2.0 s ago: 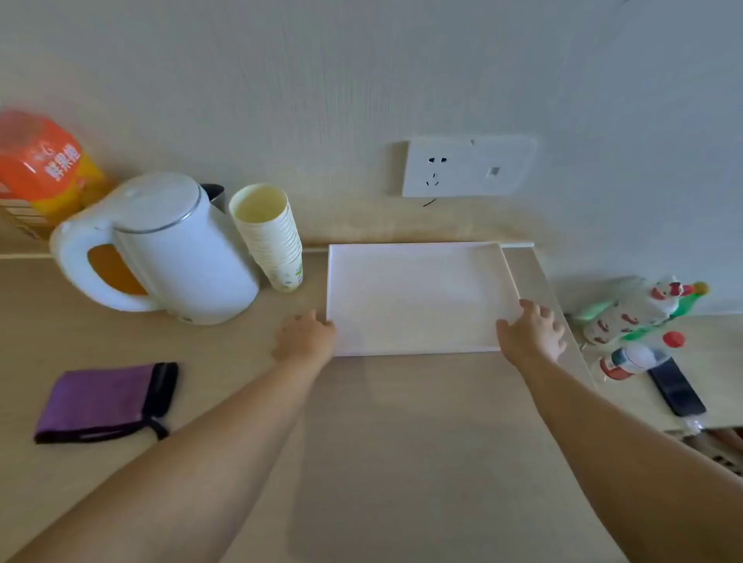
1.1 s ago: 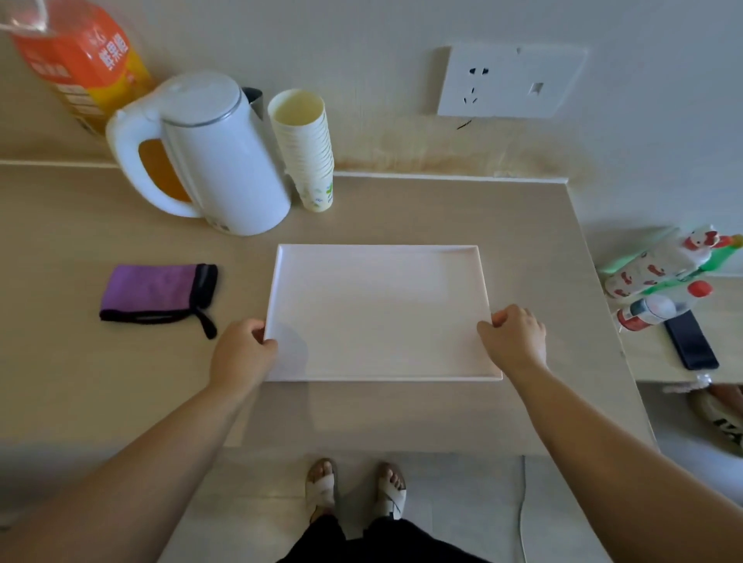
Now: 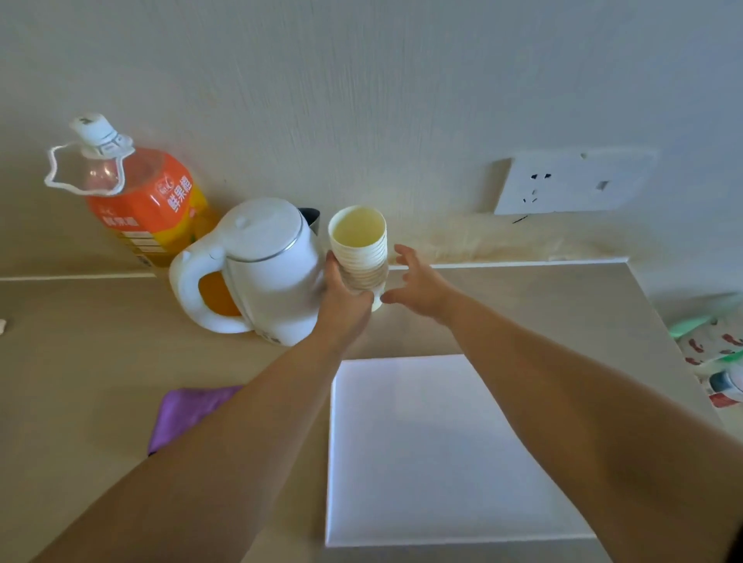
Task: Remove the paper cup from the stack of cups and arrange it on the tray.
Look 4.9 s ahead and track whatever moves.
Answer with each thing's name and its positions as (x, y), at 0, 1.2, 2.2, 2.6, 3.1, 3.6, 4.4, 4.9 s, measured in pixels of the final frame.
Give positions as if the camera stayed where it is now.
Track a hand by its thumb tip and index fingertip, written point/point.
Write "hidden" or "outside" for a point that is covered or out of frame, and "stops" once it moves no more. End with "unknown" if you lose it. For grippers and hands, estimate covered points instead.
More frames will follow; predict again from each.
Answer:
stack of paper cups: (362, 258) (370, 277) (254, 424) (260, 426) (263, 428) (324, 418) (363, 456) (328, 459)
paper cup with green print: hidden hidden (390, 361) (362, 371) (363, 368) hidden hidden hidden
paper cup with green print: hidden hidden hidden hidden hidden hidden (418, 375) (476, 320)
left hand: (373, 289)/(336, 249) (393, 321)/(348, 191) (294, 431)/(224, 335) (297, 439)/(232, 346) (300, 444)/(235, 348) (361, 454)/(320, 325) (409, 486)/(381, 360) (382, 475)/(330, 342)
right hand: (379, 298)/(395, 248) (359, 263)/(379, 160) (374, 374)/(397, 313) (338, 403)/(379, 321) (349, 403)/(376, 354) (311, 408)/(337, 330) (436, 387)/(437, 363) (480, 346)/(465, 300)

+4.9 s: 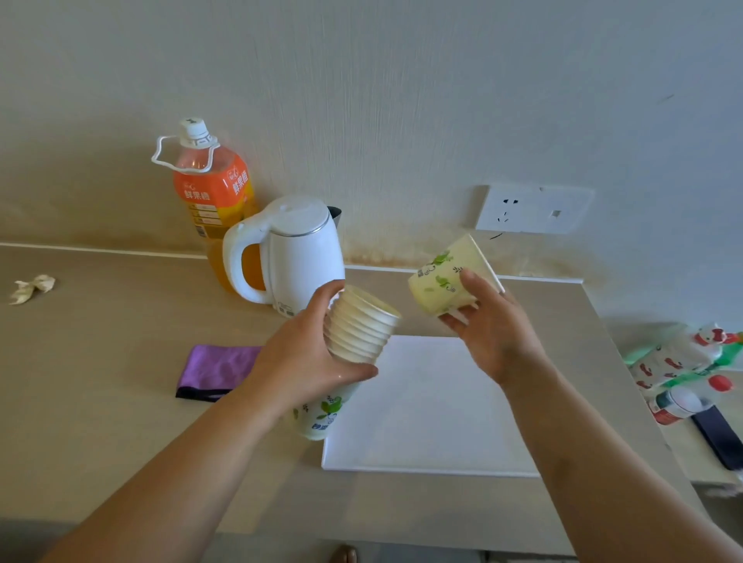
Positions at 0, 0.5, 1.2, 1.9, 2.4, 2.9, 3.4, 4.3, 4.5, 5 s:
stack of paper cups: (344, 358) (305, 336) (327, 349) (397, 339) (398, 347) (395, 361) (367, 348) (425, 358) (434, 358) (415, 362)
paper cup with green print: (453, 279) (407, 336) (410, 340) hidden hidden hidden (414, 332) stops
paper cup with green print: hidden hidden hidden hidden (440, 307) (467, 286) (467, 340) (460, 341) stops
left hand: (380, 372)/(352, 279) (335, 337)/(291, 267) (356, 357)/(315, 276) (428, 377)/(408, 280) (431, 380)/(418, 285) (434, 376)/(411, 289) (397, 347)/(360, 273) (450, 392)/(432, 294) (455, 397)/(441, 304) (445, 393)/(422, 312)
right hand: (453, 278)/(446, 264) (391, 359)/(417, 324) (396, 370)/(419, 331) (418, 315)/(402, 308) (439, 312)/(420, 303) (478, 292)/(442, 277) (446, 361)/(460, 338) (471, 331)/(452, 318) (466, 347)/(446, 325) (439, 338)/(449, 344)

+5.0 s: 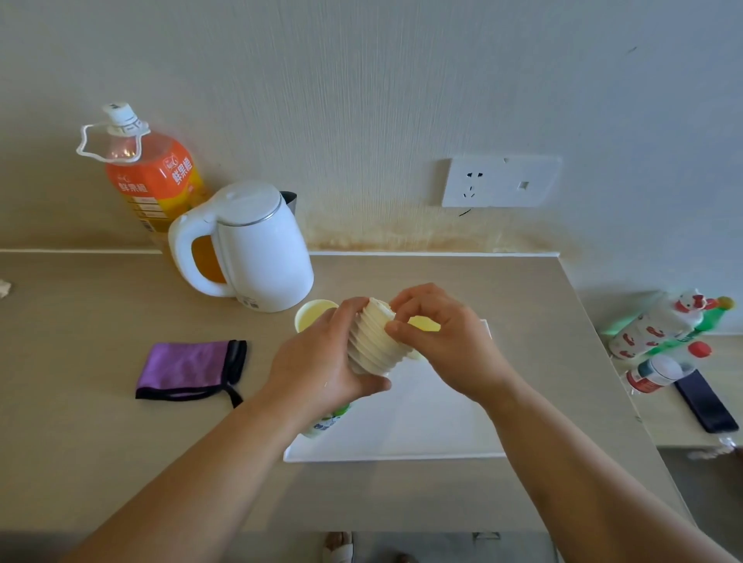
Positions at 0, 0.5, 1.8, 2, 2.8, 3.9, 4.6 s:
stack of paper cups: (365, 352) (358, 371) (350, 370) (352, 371) (334, 387) (229, 424) (238, 421)
paper cup with green print: hidden (402, 301) (475, 327) stops
paper cup with green print: hidden hidden hidden hidden (365, 349) (316, 377) (318, 374)
left hand: (395, 383)/(372, 299) (397, 383)/(372, 304) (391, 378)/(354, 301) (394, 384)/(356, 298) (367, 415)/(339, 336) (263, 411)/(215, 345) (273, 420)/(221, 352)
right hand: (386, 326)/(393, 332) (408, 307)/(394, 285) (458, 353)/(482, 315) (486, 357)/(509, 317) (368, 348)/(362, 335) (299, 405)/(326, 357) (324, 405)/(336, 366)

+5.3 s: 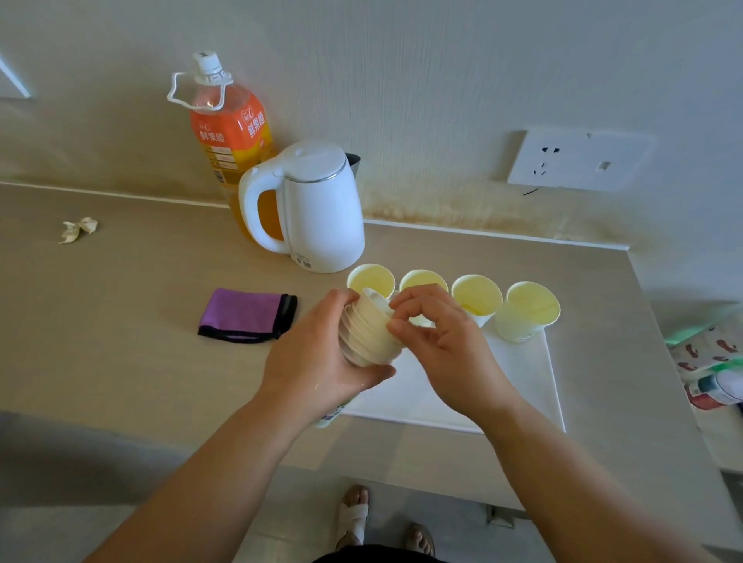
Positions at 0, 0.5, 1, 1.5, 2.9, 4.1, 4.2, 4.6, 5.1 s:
stack of paper cups: (360, 342) (365, 368) (317, 356) (315, 359) (393, 347) (355, 389) (359, 385) (385, 380) (385, 356)
paper cup with green print: hidden (403, 312) (439, 341) (417, 342) hidden (428, 337) stops
paper cup with green print: hidden hidden hidden hidden hidden (399, 299) (402, 299) (435, 315) (509, 336)
left hand: (398, 371)/(364, 301) (412, 385)/(376, 301) (352, 351)/(312, 277) (353, 360)/(310, 284) (437, 372)/(399, 296) (405, 378)/(374, 297) (406, 371)/(380, 297) (432, 374)/(404, 303) (429, 345)/(394, 281)
right hand: (388, 319)/(391, 324) (396, 336)/(387, 304) (419, 366)/(446, 322) (403, 376)/(425, 328) (436, 325)/(424, 332) (432, 286)/(433, 294) (423, 287)/(433, 282) (426, 328)/(418, 295) (476, 364)/(513, 319)

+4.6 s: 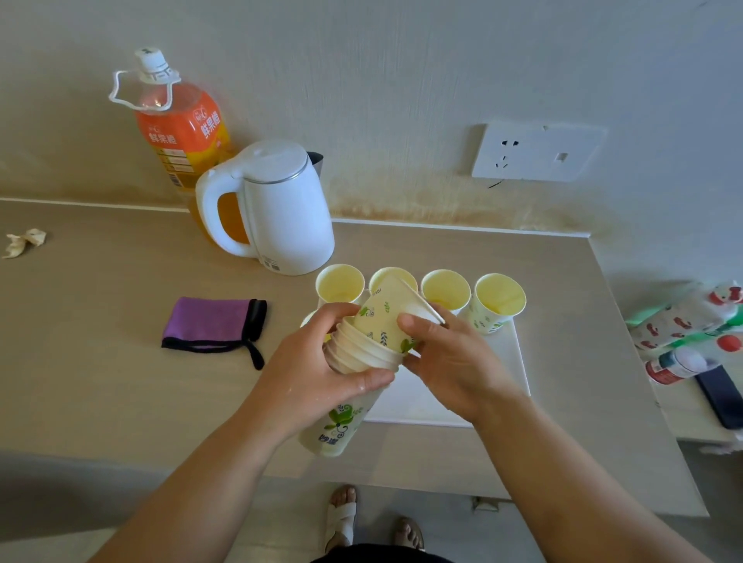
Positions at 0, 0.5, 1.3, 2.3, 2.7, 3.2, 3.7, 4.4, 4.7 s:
stack of paper cups: (352, 383) (350, 359) (364, 356) (398, 359) (380, 354) (381, 362) (390, 367) (361, 401) (341, 397)
paper cup with green print: (395, 316) (470, 334) (448, 345) stops
paper cup with green print: hidden hidden hidden (461, 309) (542, 342) (508, 350) stops
left hand: (398, 375)/(368, 304) (395, 345)/(358, 282) (410, 370)/(364, 300) (441, 376)/(417, 305) (427, 354)/(391, 291) (422, 366)/(393, 299) (439, 391)/(392, 320) (411, 425)/(357, 357) (386, 415)/(335, 358)
right hand: (390, 329)/(384, 294) (446, 358)/(480, 312) (479, 354)/(486, 330) (455, 323)/(444, 288) (506, 361)/(549, 327) (485, 370)/(518, 335) (521, 385)/(527, 368) (380, 404)/(388, 419) (363, 392)/(364, 412)

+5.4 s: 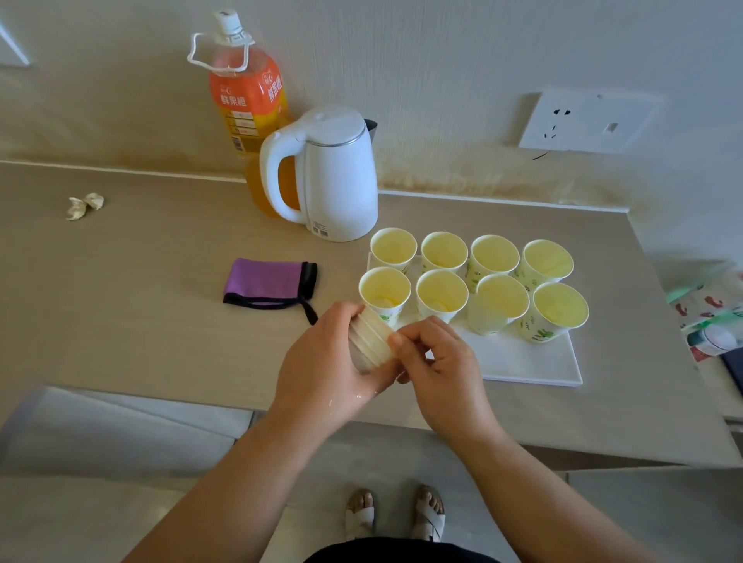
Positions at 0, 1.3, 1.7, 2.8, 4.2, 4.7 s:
stack of paper cups: (369, 342) (357, 351) (367, 347) (318, 363) (410, 346) (389, 339)
paper cup with green print: hidden (393, 317) (405, 313) (413, 336) hidden (434, 328)
paper cup with green print: hidden hidden hidden hidden (437, 327) (524, 332)
left hand: (412, 356)/(370, 301) (391, 370)/(359, 317) (408, 360)/(375, 310) (354, 368)/(321, 313) (460, 367)/(429, 302) (433, 350)/(387, 289)
right hand: (390, 335)/(390, 349) (418, 288)/(417, 306) (404, 318)/(402, 299) (392, 358)/(423, 315) (445, 345)/(435, 313) (496, 347)/(548, 305)

